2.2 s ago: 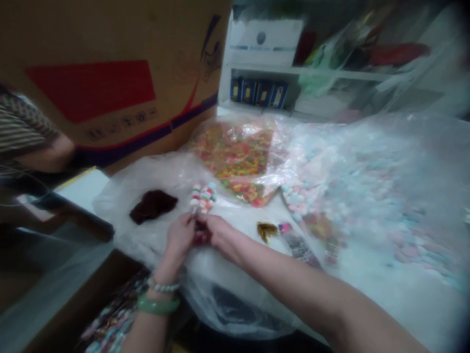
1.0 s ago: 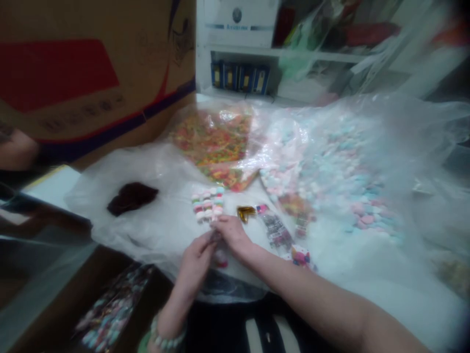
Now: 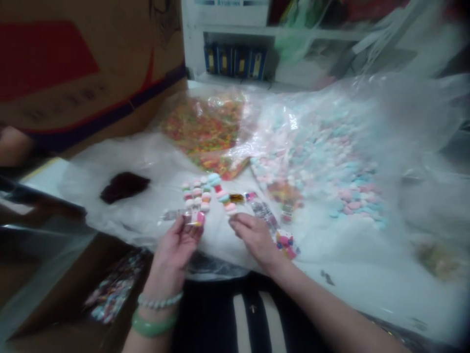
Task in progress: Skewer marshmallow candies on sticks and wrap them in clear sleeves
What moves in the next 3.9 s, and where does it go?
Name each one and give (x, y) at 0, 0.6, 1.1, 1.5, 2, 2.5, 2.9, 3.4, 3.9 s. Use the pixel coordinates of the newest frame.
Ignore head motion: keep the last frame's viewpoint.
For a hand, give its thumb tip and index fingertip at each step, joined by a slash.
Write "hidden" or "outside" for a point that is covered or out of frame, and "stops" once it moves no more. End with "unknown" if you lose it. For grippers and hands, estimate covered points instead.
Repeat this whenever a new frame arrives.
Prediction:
marshmallow candy skewer: (222, 195) (219, 233) (218, 227) (222, 225) (220, 225) (222, 224) (224, 224) (227, 219) (229, 221)
clear printed sleeve: (184, 217) (181, 216) (182, 217) (183, 217) (184, 218) (186, 220) (188, 220) (189, 218) (194, 218)
right hand: (231, 223)/(231, 234) (248, 243)/(240, 240) (244, 242)/(236, 242) (248, 240)/(240, 238) (250, 240)/(240, 235) (248, 238)/(242, 235) (252, 237)/(244, 234) stops

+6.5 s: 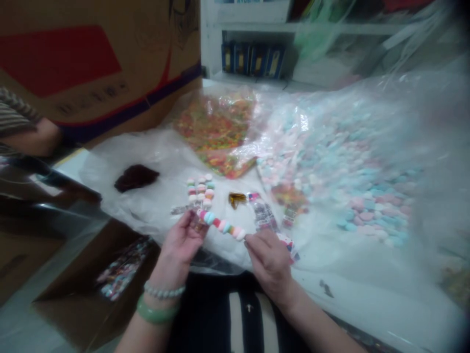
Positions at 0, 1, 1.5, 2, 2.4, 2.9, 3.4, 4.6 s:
marshmallow candy skewer: (224, 227) (221, 234) (223, 222) (215, 217) (214, 220) (210, 219) (228, 210) (208, 200)
clear printed sleeve: hidden (205, 217) (218, 218) (214, 216) (215, 220) (211, 219) (228, 212) (208, 202)
right hand: (252, 243)/(242, 241) (235, 253)/(235, 255) (235, 242)/(237, 249) (238, 238)/(234, 231) (238, 236)/(232, 244) (224, 233)/(222, 238) unknown

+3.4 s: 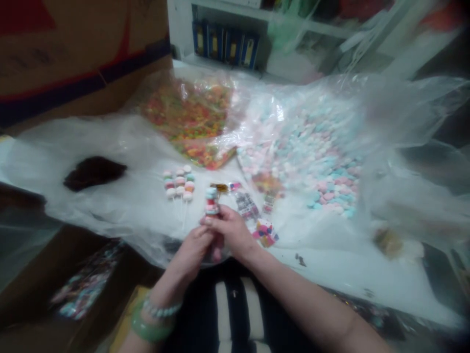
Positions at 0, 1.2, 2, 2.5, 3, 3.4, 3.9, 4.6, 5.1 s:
marshmallow candy skewer: (211, 202) (189, 194) (207, 201) (208, 192) (203, 188) (202, 196) (220, 201) (234, 253) (221, 179)
clear printed sleeve: (211, 204) (189, 196) (207, 203) (208, 194) (203, 190) (202, 198) (219, 203) (232, 254) (220, 183)
gold twist tie: hidden hidden (215, 214) (218, 210) (212, 206) (210, 222) (216, 218) (209, 258) (214, 202)
left hand: (217, 224)/(218, 237) (194, 215)/(195, 219) (207, 220)/(207, 222) (208, 213)/(207, 216) (204, 208)/(203, 211) (204, 214)/(202, 218) (220, 218)/(214, 227) (215, 252)/(208, 260) (206, 211)/(205, 212)

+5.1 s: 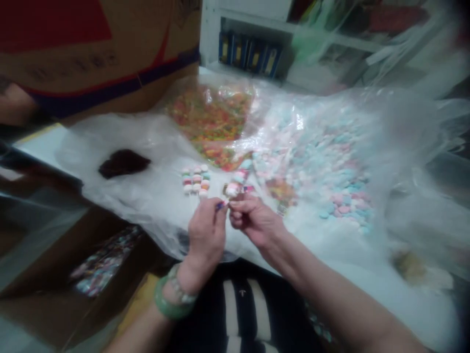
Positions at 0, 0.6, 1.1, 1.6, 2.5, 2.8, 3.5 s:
marshmallow candy skewer: (239, 178) (190, 256) hidden hidden hidden hidden hidden
clear printed sleeve: (238, 181) (193, 255) hidden hidden hidden hidden hidden
marshmallow candy skewer: (205, 181) (205, 181) (204, 180) (212, 184) (227, 205) (227, 212) (228, 211)
left hand: (223, 207)/(221, 208) (193, 256)/(199, 247) (137, 227)/(137, 212) (204, 165)/(203, 171) (224, 192)/(222, 190) (224, 198)/(220, 194) (219, 194)/(221, 192)
right hand: (229, 205)/(226, 211) (197, 255)/(201, 260) (204, 200)/(204, 201) (223, 201)/(218, 204) (246, 227)/(243, 231) (245, 232)/(244, 238) (242, 231)/(240, 234)

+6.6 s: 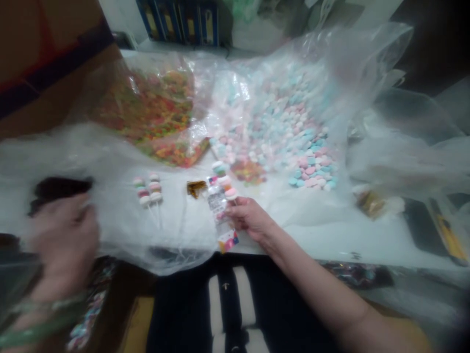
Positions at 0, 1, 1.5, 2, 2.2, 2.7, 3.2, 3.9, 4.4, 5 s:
marshmallow candy skewer: (225, 183) (206, 196) (206, 192) (211, 193) (208, 190) (202, 196) (203, 193) (198, 217) (198, 217) (198, 227)
clear printed sleeve: (222, 216) (199, 217) (193, 217) (192, 217) (191, 214) (193, 217) (196, 216) (157, 214) (153, 212) (158, 212)
right hand: (224, 213)/(231, 212) (209, 225)/(212, 221) (209, 221)/(214, 221) (207, 219)/(214, 222) (203, 224)/(213, 223) (203, 220)/(213, 224) (211, 215)/(217, 222) (223, 230)/(217, 236) stops

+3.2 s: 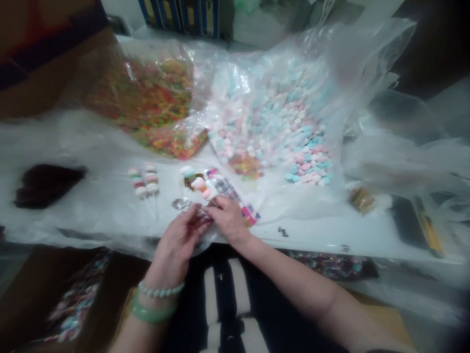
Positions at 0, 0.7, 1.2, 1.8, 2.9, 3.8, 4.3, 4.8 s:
marshmallow candy skewer: (198, 184) (193, 208) (193, 207) (193, 218) (190, 215) (182, 206) (178, 199) (172, 207)
clear printed sleeve: (191, 208) (148, 206) (144, 204) (148, 204) (165, 207) (172, 202) (178, 199) (172, 207)
left hand: (194, 206)/(197, 205) (144, 203)/(147, 201) (144, 200)/(144, 198) (149, 200)/(149, 201) (176, 203)/(174, 201) (184, 201)/(184, 203) (195, 207)/(197, 210) (195, 205)/(199, 204)
right hand: (206, 206)/(212, 213) (218, 220)/(212, 226) (224, 221)/(211, 219) (221, 220)/(212, 223) (218, 223)/(212, 226) (210, 220)/(209, 219) (207, 217)/(198, 220) (193, 217)/(189, 224)

